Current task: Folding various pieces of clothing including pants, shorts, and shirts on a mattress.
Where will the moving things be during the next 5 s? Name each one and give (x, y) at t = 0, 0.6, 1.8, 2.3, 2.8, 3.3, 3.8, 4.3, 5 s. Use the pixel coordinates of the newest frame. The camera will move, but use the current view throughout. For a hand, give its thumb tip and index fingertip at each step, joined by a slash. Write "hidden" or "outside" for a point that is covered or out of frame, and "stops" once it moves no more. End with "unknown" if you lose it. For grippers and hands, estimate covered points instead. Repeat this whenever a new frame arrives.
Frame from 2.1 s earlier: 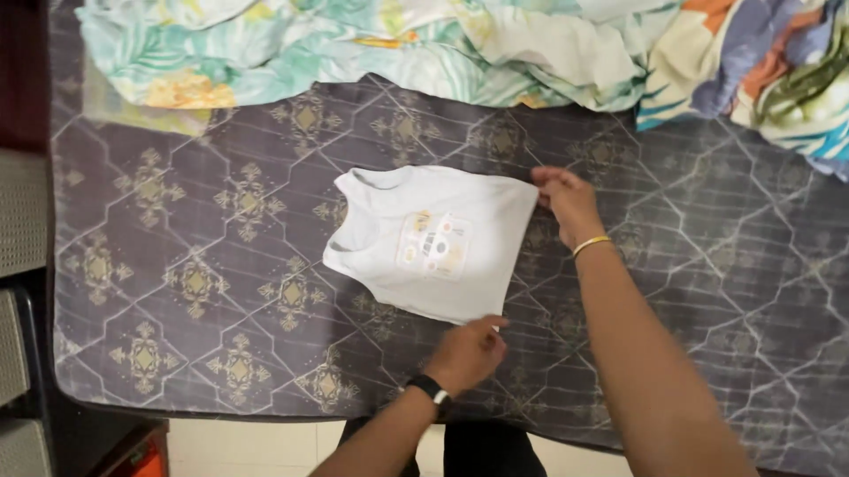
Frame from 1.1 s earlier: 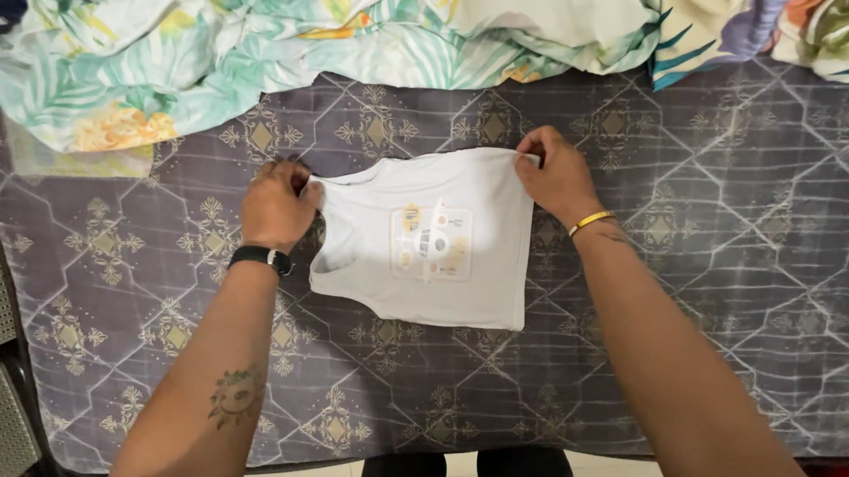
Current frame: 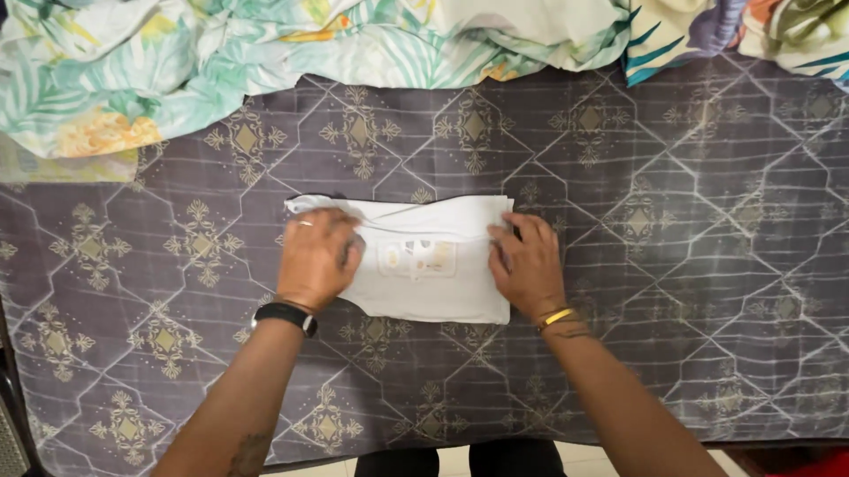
small white printed tank top: (409, 258) (410, 264) (412, 254) (423, 229) (414, 222) (410, 211) (412, 206) (419, 203) (420, 201)
left hand: (353, 245)/(350, 220) (317, 203)/(308, 203) (342, 229)/(335, 209) (344, 191)/(335, 186) (377, 216)/(374, 207) (367, 218)/(363, 190) (324, 165)/(305, 134) (359, 139)/(351, 133) (393, 141)/(384, 135)
right hand: (496, 250)/(492, 233) (496, 239)/(513, 243) (498, 214)/(507, 203) (510, 182)/(518, 176) (480, 221)/(484, 203) (478, 219)/(476, 200) (460, 199)/(474, 158) (422, 231)/(419, 199) (386, 234)/(381, 200)

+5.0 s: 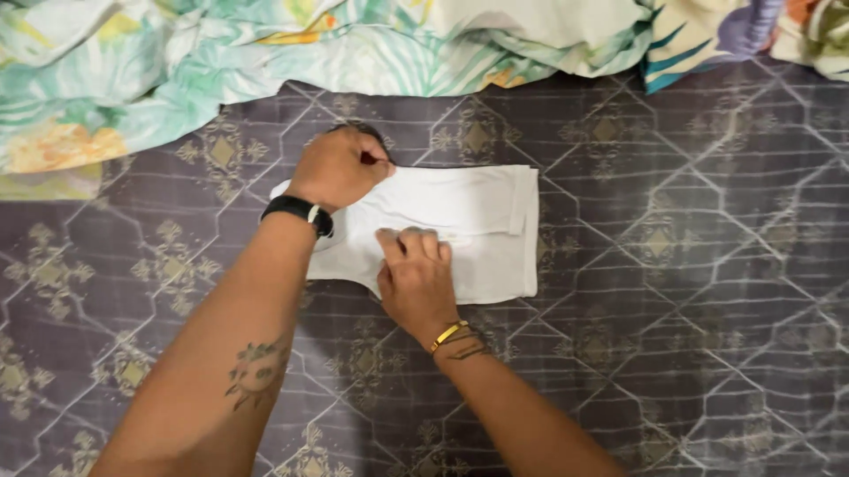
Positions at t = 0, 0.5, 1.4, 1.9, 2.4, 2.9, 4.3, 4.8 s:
small white printed tank top: (421, 232) (418, 230) (420, 239) (420, 241) (424, 220) (421, 221) (428, 223) (370, 228)
left hand: (392, 169)/(383, 163) (348, 169)/(343, 155) (358, 321)/(350, 291) (382, 304)/(376, 297) (381, 221)/(376, 209) (321, 282)/(313, 260) (424, 288)/(422, 263) (396, 241)/(389, 219)
right hand: (385, 267)/(379, 233) (509, 172)/(528, 146) (520, 323)/(516, 292) (524, 299)/(525, 288) (520, 224)/(527, 205) (529, 220)/(536, 204) (520, 223)/(542, 214) (376, 292)/(387, 244)

